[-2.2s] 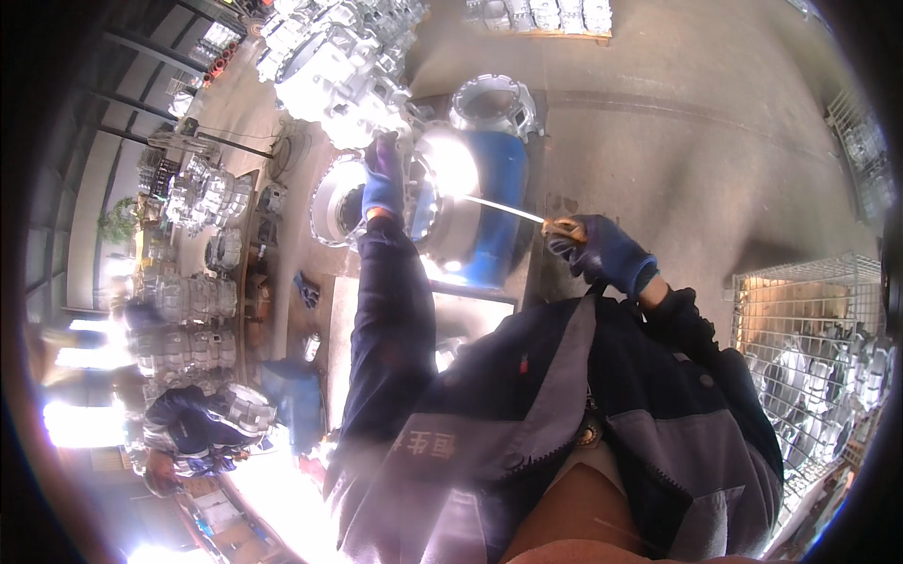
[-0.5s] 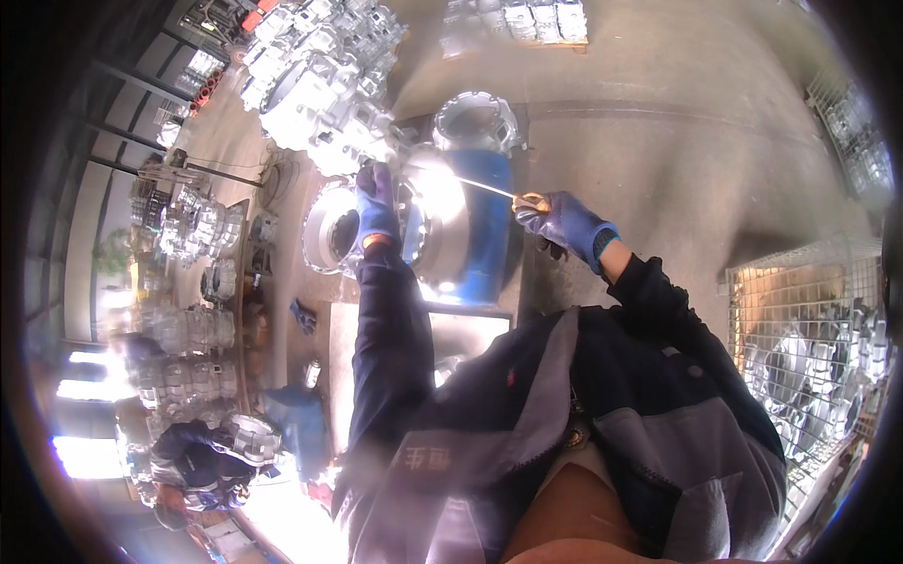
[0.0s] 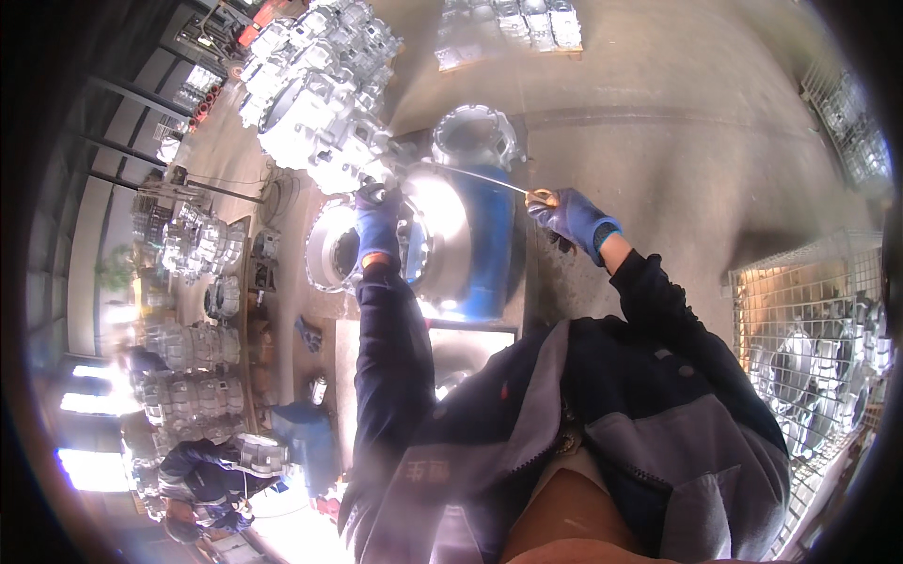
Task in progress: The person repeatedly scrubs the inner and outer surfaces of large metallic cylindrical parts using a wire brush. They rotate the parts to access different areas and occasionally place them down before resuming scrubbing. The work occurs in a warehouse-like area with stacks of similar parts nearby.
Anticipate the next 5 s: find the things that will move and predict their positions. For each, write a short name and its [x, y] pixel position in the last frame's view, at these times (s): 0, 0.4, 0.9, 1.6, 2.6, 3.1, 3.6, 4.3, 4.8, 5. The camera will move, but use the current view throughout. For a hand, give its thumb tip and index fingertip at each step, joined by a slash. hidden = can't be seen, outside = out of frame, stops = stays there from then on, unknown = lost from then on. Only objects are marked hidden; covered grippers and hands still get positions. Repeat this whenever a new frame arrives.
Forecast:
long metal file with orange handle: [494, 180] [490, 180] [484, 179] [489, 186] [505, 211] [504, 210] [517, 237] [522, 295] [495, 185] [511, 228]
right hand: [528, 214]/[520, 201] [523, 214]/[518, 204] [510, 203]/[510, 201] [515, 218]/[511, 212] [530, 233]/[525, 239] [529, 236]/[525, 242] [541, 250]/[543, 263] [576, 315]/[566, 307] [530, 214]/[531, 220] [531, 228]/[537, 238]

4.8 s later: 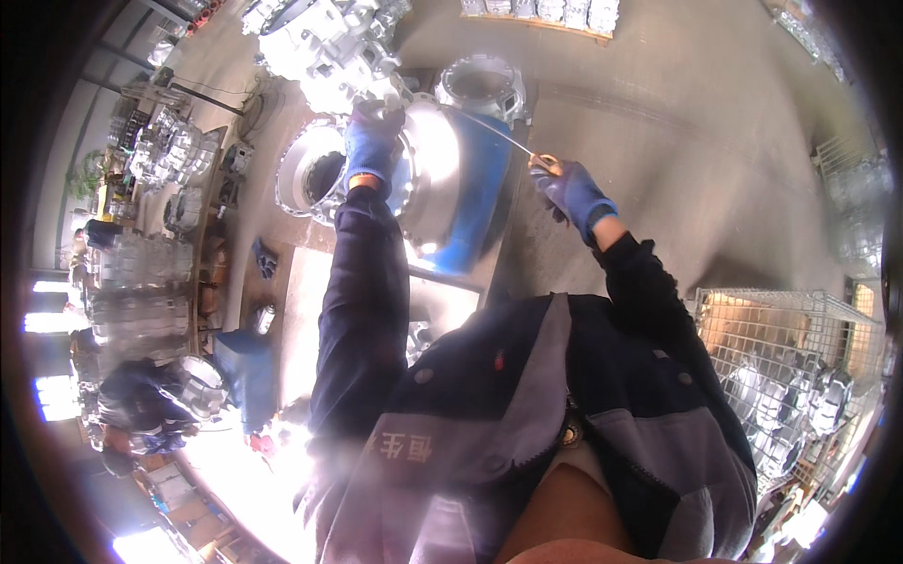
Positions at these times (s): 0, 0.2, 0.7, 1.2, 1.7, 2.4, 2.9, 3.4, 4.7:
long metal file with orange handle: [508, 138] [508, 186] [503, 143] [503, 191] [535, 163] [615, 191] [644, 190] [638, 142] [608, 119]
silver cylindrical cast metal housing: [409, 172] [409, 172] [406, 171] [398, 189] [428, 202] [420, 196] [411, 200] [435, 65] [475, 73]
left hand: [396, 115]/[381, 107] [397, 112]/[380, 104] [386, 106]/[373, 101] [326, 194]/[324, 186] [379, 257]/[387, 249] [441, 223]/[406, 224] [470, 192]/[460, 191] [409, 54]/[412, 61] [499, 139]/[486, 119]
right hand: [537, 177]/[535, 184] [530, 192]/[532, 203] [535, 178]/[540, 186] [555, 215]/[553, 213] [577, 188]/[574, 189] [660, 236]/[651, 233] [666, 246]/[665, 231] [662, 176]/[656, 180] [642, 152]/[639, 160]

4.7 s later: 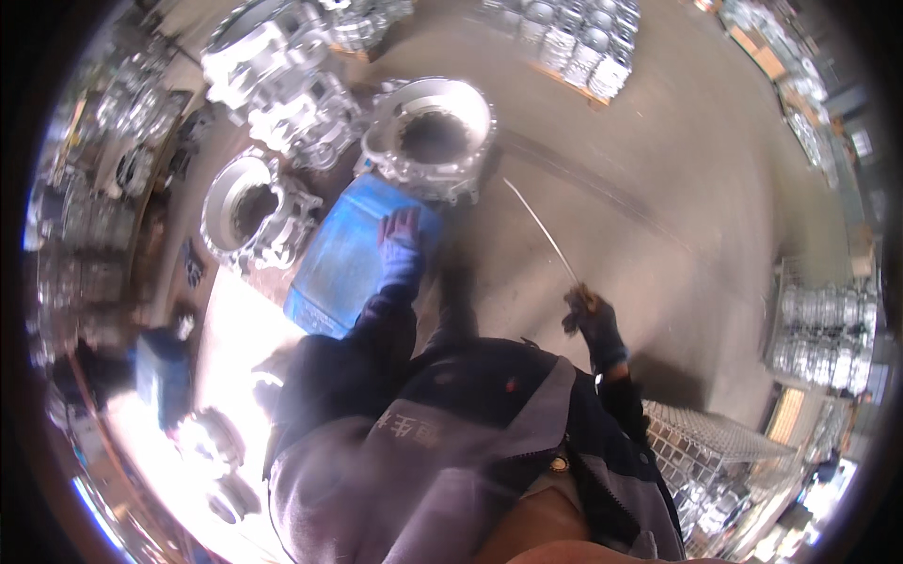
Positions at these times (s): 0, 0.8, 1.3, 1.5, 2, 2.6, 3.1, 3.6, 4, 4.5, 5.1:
long metal file with orange handle: [552, 245] [342, 404] [275, 378] [328, 395] [392, 354] [470, 357] [410, 328] [296, 327] [400, 361] [420, 325] [429, 320]
silver cylindrical cast metal housing: [275, 388] [275, 388] [288, 397] [292, 394] [289, 394] [298, 297] [337, 278] [324, 282] [329, 271] [334, 254] [328, 252]
left hand: [425, 235]/[417, 210] [348, 434]/[346, 432] [318, 399]/[291, 400] [324, 390]/[309, 391] [284, 397]/[279, 396] [298, 309]/[287, 304] [391, 305]/[374, 294] [358, 340]/[327, 308] [355, 319]/[343, 306] [369, 285]/[355, 268] [348, 295]/[342, 284]
right hand: [575, 296]/[569, 300] [371, 403]/[380, 390] [300, 390]/[312, 376] [349, 407]/[358, 397] [429, 420]/[428, 399] [487, 428]/[492, 410] [440, 380]/[452, 363] [333, 354]/[340, 331] [452, 403]/[452, 384] [457, 369]/[454, 358] [445, 356]/[446, 345]

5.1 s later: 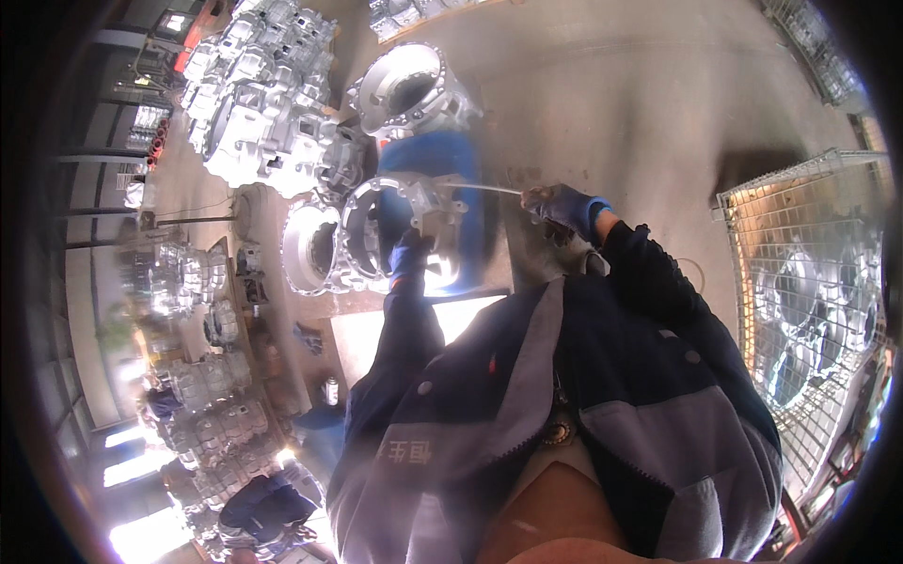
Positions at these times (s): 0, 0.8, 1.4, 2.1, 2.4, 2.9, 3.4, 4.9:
long metal file with orange handle: [491, 189] [506, 200] [502, 210] [532, 213] [525, 233] [517, 223] [516, 216] [536, 229]
left hand: [431, 240]/[423, 238] [419, 238]/[419, 236] [427, 237]/[419, 237] [431, 233]/[420, 229] [434, 208]/[424, 207] [413, 236]/[407, 235] [425, 254]/[412, 252] [431, 245]/[417, 246]
right hand: [525, 207]/[523, 203] [541, 223]/[530, 216] [536, 225]/[530, 223] [573, 255]/[558, 240] [581, 260]/[568, 249] [574, 248]/[567, 247] [579, 237]/[578, 237] [580, 262]/[569, 254]

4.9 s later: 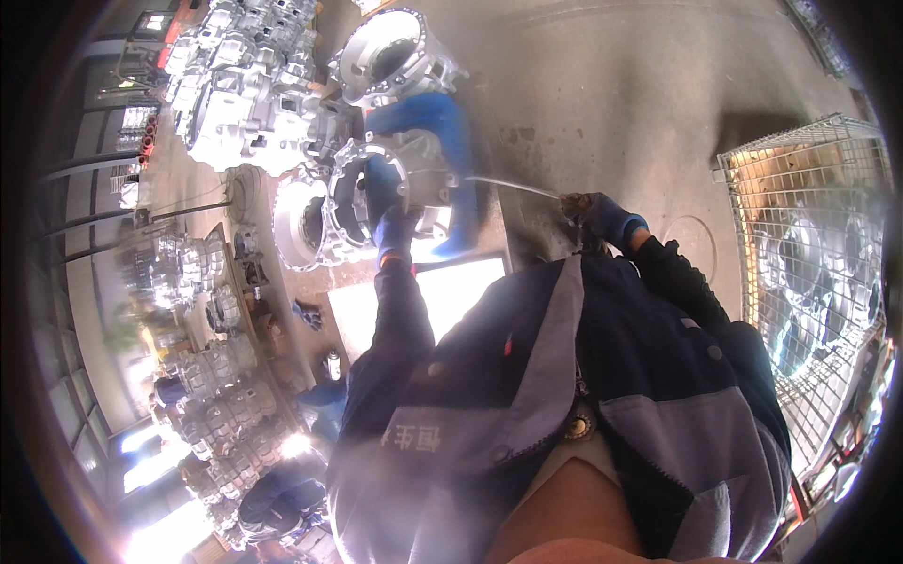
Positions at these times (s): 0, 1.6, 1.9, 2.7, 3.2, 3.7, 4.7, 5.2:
long metal file with orange handle: [528, 189] [399, 169] [493, 177] [520, 165] [483, 157] [408, 209] [402, 160] [377, 240]
silver cylindrical cast metal housing: [388, 193] [378, 209] [381, 202] [390, 202] [394, 200] [394, 200] [387, 206] [383, 205]
left hand: [420, 210]/[407, 212] [421, 304]/[424, 300] [408, 247]/[402, 243] [411, 227]/[417, 219] [390, 302]/[366, 316] [474, 347]/[487, 343] [369, 235]/[356, 231] [426, 324]/[420, 322]
right hand: [574, 221]/[563, 214] [426, 177]/[425, 163] [555, 165]/[549, 168] [603, 165]/[592, 159] [571, 155]/[551, 138] [449, 190]/[457, 184] [467, 150]/[462, 143] [384, 237]/[391, 226]

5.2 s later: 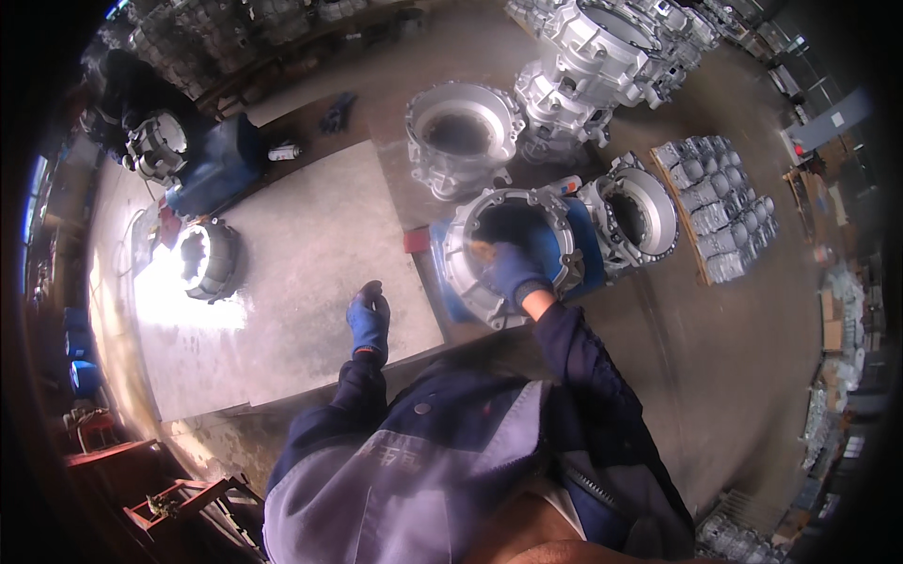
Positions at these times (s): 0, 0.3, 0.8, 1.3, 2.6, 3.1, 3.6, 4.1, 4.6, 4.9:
long metal file with orange handle: [474, 247] [571, 220] [554, 443] [532, 484] [549, 347] [546, 329] [543, 303] [572, 291] [602, 273] [539, 319]
silver cylindrical cast metal housing: [514, 254] [512, 251] hidden hidden [523, 213] [520, 215] [550, 236] [540, 228] stops
left hand: [377, 295]/[377, 286] [462, 248]/[464, 234] [651, 338]/[657, 334] [651, 456]/[656, 455] [544, 172]/[553, 160] [509, 151]/[517, 137] [568, 174]/[570, 145] [546, 177]/[551, 162] [580, 184]/[576, 166] [578, 176]/[573, 165]
right hand: [481, 258]/[489, 259] [573, 293]/[572, 271] [551, 441]/[554, 438] [534, 480]/[530, 478] [538, 386]/[542, 371] [559, 350]/[549, 349] [549, 332]/[542, 323] [566, 306]/[555, 296] [582, 309]/[574, 307] [558, 357]/[546, 352]

